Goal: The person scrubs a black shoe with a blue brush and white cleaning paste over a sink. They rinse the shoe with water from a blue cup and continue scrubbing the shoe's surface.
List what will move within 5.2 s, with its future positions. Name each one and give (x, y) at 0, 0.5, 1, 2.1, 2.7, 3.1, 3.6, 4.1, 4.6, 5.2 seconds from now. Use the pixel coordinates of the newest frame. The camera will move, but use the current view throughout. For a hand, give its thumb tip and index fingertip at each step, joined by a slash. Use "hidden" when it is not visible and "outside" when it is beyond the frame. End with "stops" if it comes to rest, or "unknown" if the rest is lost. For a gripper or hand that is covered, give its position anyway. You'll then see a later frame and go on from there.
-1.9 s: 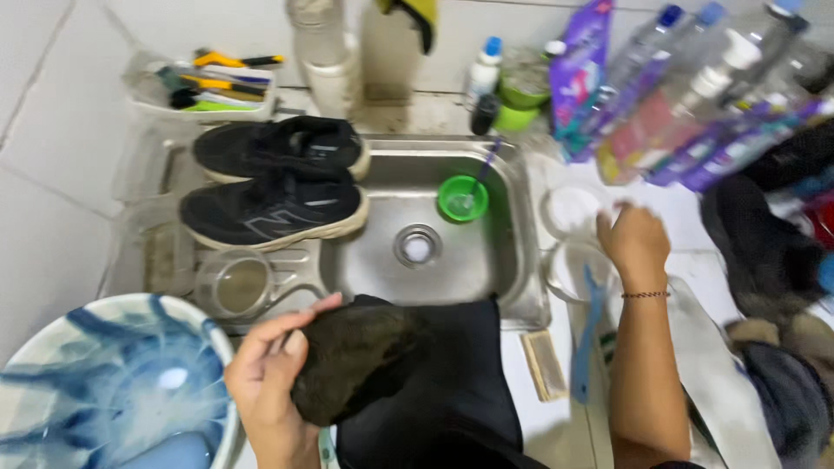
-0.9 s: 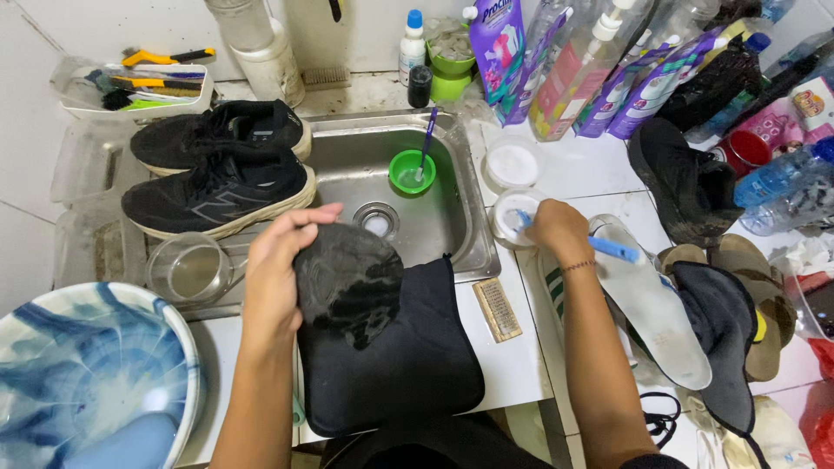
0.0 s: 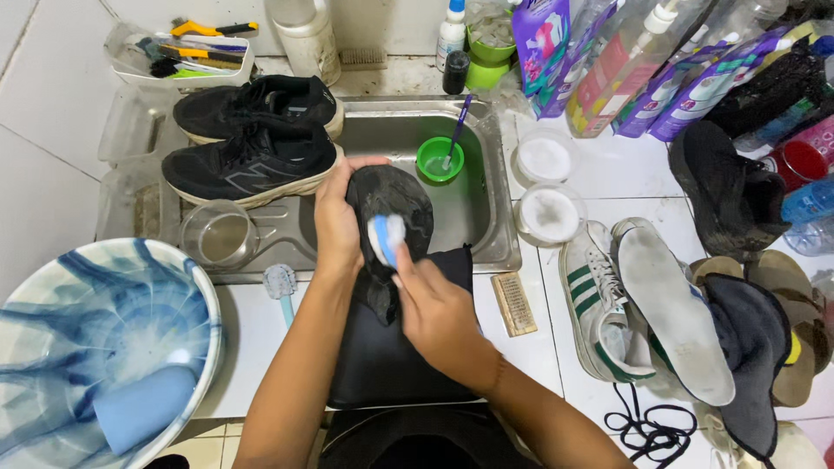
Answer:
black shoe with patterned sole: (388, 232) (390, 231) (369, 230) (370, 245) (368, 243) (377, 241) (372, 239) (363, 234) (373, 241) (365, 247)
blue scrub brush: (414, 280) (411, 251) (407, 290) (429, 251) (458, 252) (428, 241) (420, 247) (414, 250) (406, 240) (438, 223)
left hand: (345, 159)/(382, 161) (307, 168)/(363, 167) (270, 177)/(351, 169) (301, 169)/(368, 182) (290, 168)/(355, 178) (320, 163)/(377, 180) (313, 155)/(372, 176) (296, 152)/(361, 173) (310, 155)/(371, 175) (283, 175)/(362, 183)
right hand: (402, 280)/(394, 245) (379, 237)/(375, 197) (375, 284)/(368, 252) (397, 254)/(377, 239) (432, 268)/(416, 256) (411, 244)/(427, 279) (404, 248)/(418, 283) (404, 256)/(422, 292) (404, 237)/(417, 282) (412, 241)/(408, 233)

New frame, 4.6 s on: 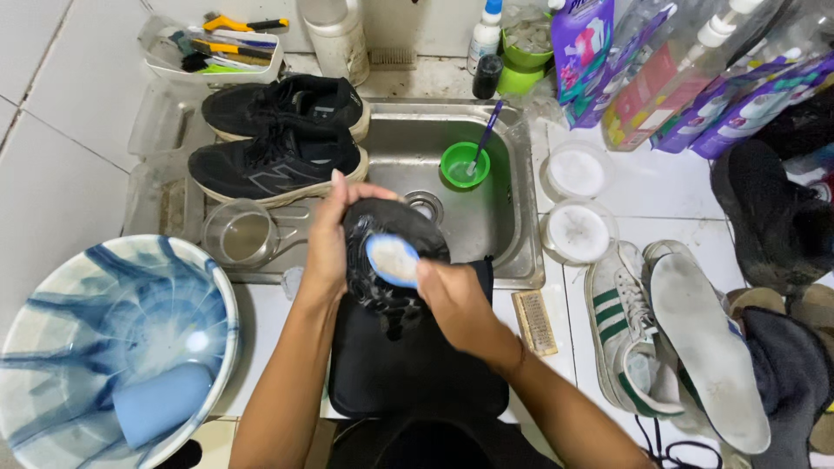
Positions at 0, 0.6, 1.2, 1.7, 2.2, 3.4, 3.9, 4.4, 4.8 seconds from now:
black shoe with patterned sole: (394, 261) (385, 268) (390, 265) (391, 259) (378, 243) (369, 239) (376, 265) (386, 277) (386, 288)
blue scrub brush: (434, 289) (477, 274) (453, 270) (455, 266) (437, 290) (424, 298) (438, 253) (458, 259) (462, 249)
left hand: (334, 171)/(396, 191) (305, 191)/(385, 201) (285, 233)/(399, 201) (274, 234)/(396, 194) (251, 207)/(366, 175) (245, 196)/(350, 173) (279, 201)/(365, 192) (298, 206)/(374, 209) (295, 223)/(371, 224)
right hand: (426, 260)/(437, 307) (434, 266)/(431, 255) (428, 277)/(381, 254) (425, 268)/(377, 238) (405, 283)/(375, 250) (402, 294)/(376, 273) (413, 250)/(392, 212) (436, 259)/(412, 244) (434, 259)/(409, 243)

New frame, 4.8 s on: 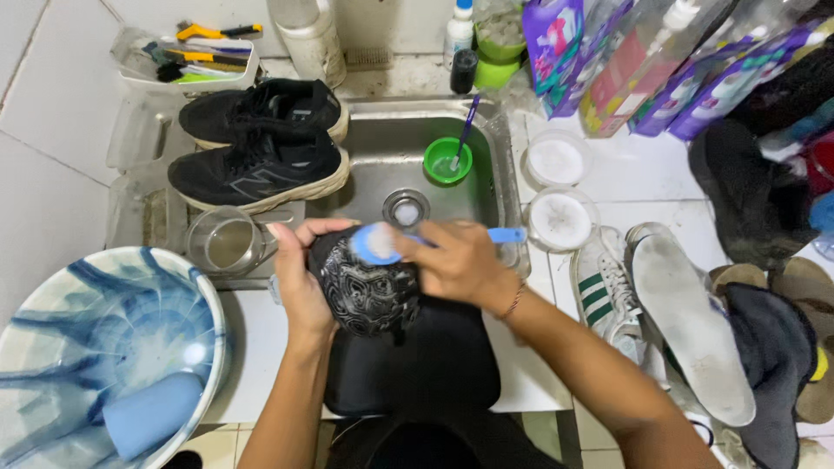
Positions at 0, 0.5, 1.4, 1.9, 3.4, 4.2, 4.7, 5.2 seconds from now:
black shoe with patterned sole: (365, 283) (376, 288) (361, 277) (357, 276) (352, 281) (363, 269) stops
blue scrub brush: (438, 240) (464, 232) (422, 271) (447, 279) (531, 280) (651, 231) (558, 240) (451, 291)
left hand: (268, 223)/(347, 220) (271, 241)/(367, 231) (224, 272)/(344, 223) (223, 271)/(320, 233) (231, 250)/(310, 239) (267, 217)/(338, 215) (270, 216)/(337, 214) (261, 205)/(343, 200)
right hand: (411, 251)/(385, 237) (433, 249)/(406, 236) (394, 273)/(376, 263) (422, 268)/(415, 253) (498, 275)/(497, 269) (607, 200)/(615, 174) (530, 226)/(539, 210) (419, 290)/(407, 275)

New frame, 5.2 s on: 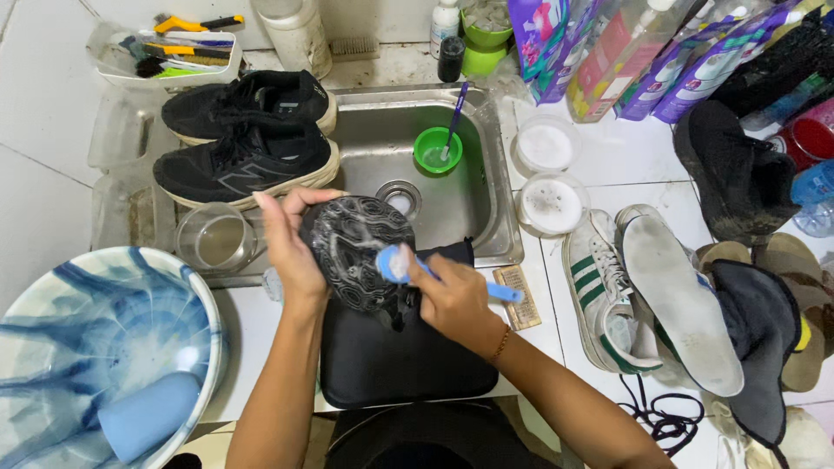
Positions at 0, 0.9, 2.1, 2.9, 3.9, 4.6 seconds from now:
blue scrub brush: (448, 279) (414, 288) (430, 256) (449, 246) (457, 273) (400, 320)
left hand: (254, 197)/(336, 191) (232, 209)/(327, 188) (248, 263)/(357, 224) (232, 235)/(335, 221) (239, 241)/(336, 224) (219, 231)/(304, 215)
right hand: (416, 279)/(403, 264) (384, 287)/(363, 263) (382, 251)/(365, 214) (412, 256)/(393, 236) (422, 259)/(420, 231) (384, 314)/(370, 307)

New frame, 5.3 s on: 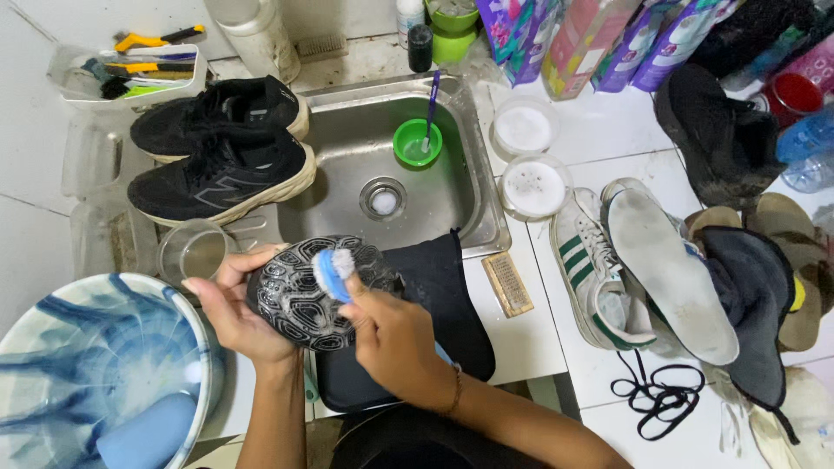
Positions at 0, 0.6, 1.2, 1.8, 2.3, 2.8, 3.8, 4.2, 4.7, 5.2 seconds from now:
black shoe with patterned sole: (321, 293) (314, 291) (311, 276) (316, 274) (319, 278) (308, 279) (334, 301) (321, 295) (322, 271) (310, 269)
blue scrub brush: (382, 313) (424, 317) (429, 255) (411, 250) (409, 258) (416, 303) (441, 264) (428, 300) (409, 325) (401, 338)
left hand: (186, 290)/(270, 262) (183, 291)/(264, 266) (174, 237)/(248, 229) (188, 232)/(260, 229) (200, 232)/(273, 229) (188, 243)/(258, 237) (234, 258)/(293, 264) (219, 259)/(281, 259) (205, 231)/(272, 224) (177, 252)/(245, 236)
right hand: (341, 308)/(342, 273) (385, 312)/(382, 280) (392, 255)/(373, 242) (386, 254)/(358, 249) (383, 266)/(353, 259) (381, 302)/(376, 295) (405, 280)/(392, 267) (401, 290)/(396, 266) (380, 324)/(365, 309) (372, 336)/(366, 333)

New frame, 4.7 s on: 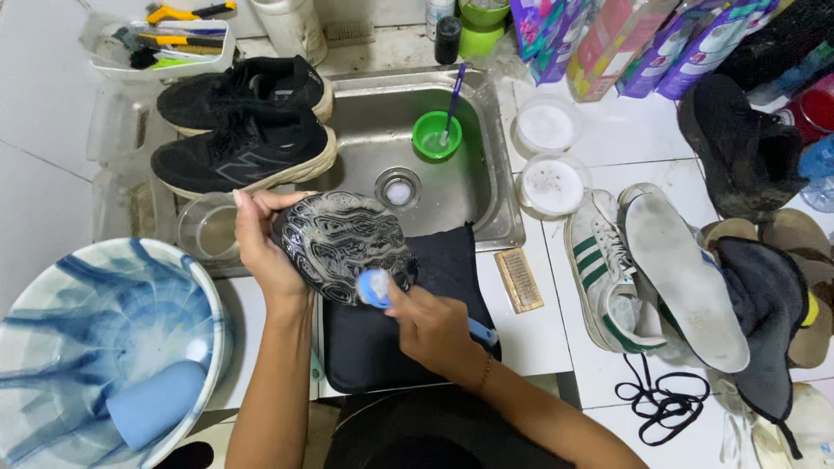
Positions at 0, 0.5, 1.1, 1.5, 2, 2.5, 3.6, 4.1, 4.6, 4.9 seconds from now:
black shoe with patterned sole: (344, 248) (333, 246) (329, 263) (327, 264) (324, 265) (325, 248) (329, 228) (333, 238) (328, 232) (326, 224)
blue scrub brush: (425, 309) (414, 322) (417, 317) (436, 321) (441, 323) (457, 329) (412, 298) (423, 306) (463, 254) (410, 245)
left hand: (235, 197)/(298, 198) (206, 216)/(272, 207) (194, 244)/(255, 234) (199, 246)/(255, 236) (196, 259)/(251, 242) (216, 210)/(249, 197) (229, 182)/(285, 170) (231, 199)/(283, 187) (241, 170)/(292, 168) (240, 158)/(290, 156)
right hand: (396, 305)/(382, 290) (386, 318)/(380, 315) (389, 306)/(385, 308) (409, 308)/(410, 287) (414, 309)/(415, 289) (436, 323)/(417, 289) (395, 296)/(380, 287) (396, 306)/(386, 288) (435, 261)/(407, 245) (384, 254)/(362, 246)

